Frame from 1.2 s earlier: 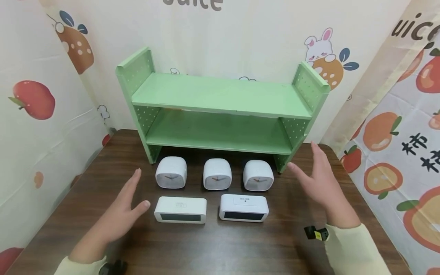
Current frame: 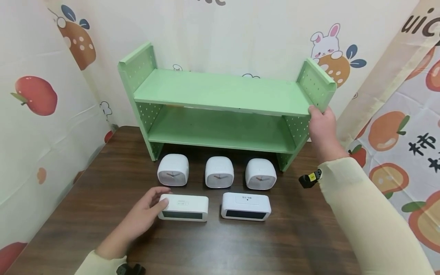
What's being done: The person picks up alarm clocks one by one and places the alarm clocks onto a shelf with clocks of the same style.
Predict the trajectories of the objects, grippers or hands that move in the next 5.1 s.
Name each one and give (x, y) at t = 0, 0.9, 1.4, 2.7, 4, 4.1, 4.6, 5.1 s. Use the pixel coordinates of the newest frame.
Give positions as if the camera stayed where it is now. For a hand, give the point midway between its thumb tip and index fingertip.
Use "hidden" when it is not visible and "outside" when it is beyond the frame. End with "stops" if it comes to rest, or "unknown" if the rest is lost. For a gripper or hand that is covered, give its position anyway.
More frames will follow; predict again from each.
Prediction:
white rectangular digital alarm clock: (183, 208) (182, 208) (183, 208) (184, 208) (175, 160) (174, 155) (170, 122) (173, 90)
left hand: (168, 196) (170, 195) (170, 196) (177, 203) (166, 153) (165, 147) (160, 113) (165, 77)

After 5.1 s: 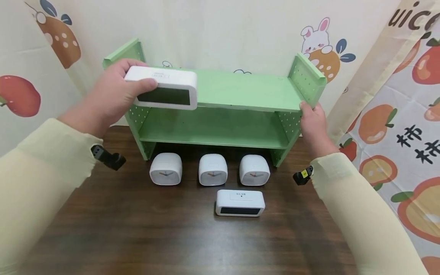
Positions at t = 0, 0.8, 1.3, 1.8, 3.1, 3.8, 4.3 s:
white rectangular digital alarm clock: (162, 88) (172, 63) (173, 67) (176, 73) stops
left hand: (153, 74) (164, 48) (165, 52) (170, 59) (172, 58) (159, 32) (184, 83)

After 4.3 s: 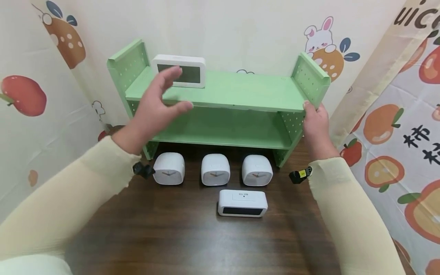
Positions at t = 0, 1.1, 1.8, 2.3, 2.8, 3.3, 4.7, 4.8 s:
left hand: (186, 83) (205, 163) (222, 190) (231, 196) (236, 200) (237, 202) (240, 206) (240, 206)

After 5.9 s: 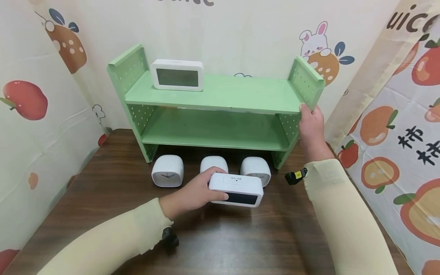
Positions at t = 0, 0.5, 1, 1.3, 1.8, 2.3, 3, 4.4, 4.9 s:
white rectangular digital alarm clock: (236, 190) (241, 178) (247, 163) (249, 152) (250, 127) (254, 105) (249, 78) (258, 80) (254, 80)
left hand: (228, 187) (232, 175) (238, 158) (241, 148) (241, 121) (245, 96) (240, 68) (252, 72) (246, 73)

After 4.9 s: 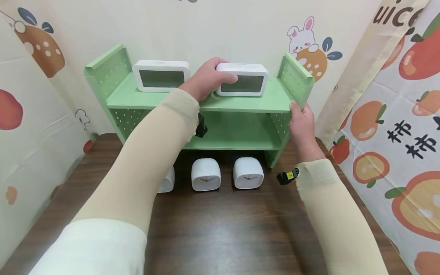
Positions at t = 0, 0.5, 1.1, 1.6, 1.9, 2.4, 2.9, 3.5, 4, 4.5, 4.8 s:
left hand: (233, 72) (231, 69) (230, 63) (234, 47) (235, 52) (202, 85) (173, 116) (161, 139) (150, 155) (147, 164) (150, 168)

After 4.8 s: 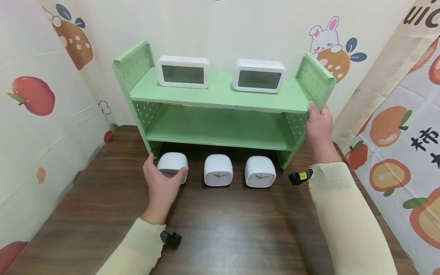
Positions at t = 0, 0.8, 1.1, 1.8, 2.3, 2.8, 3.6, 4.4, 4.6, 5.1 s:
white rounded analog alarm clock: (173, 168) (172, 168) (172, 167) (172, 167) (169, 162) (165, 146) (169, 120) (173, 112) stops
left hand: (166, 160) (169, 163) (171, 165) (171, 165) (168, 160) (164, 143) (169, 116) (172, 107) stops

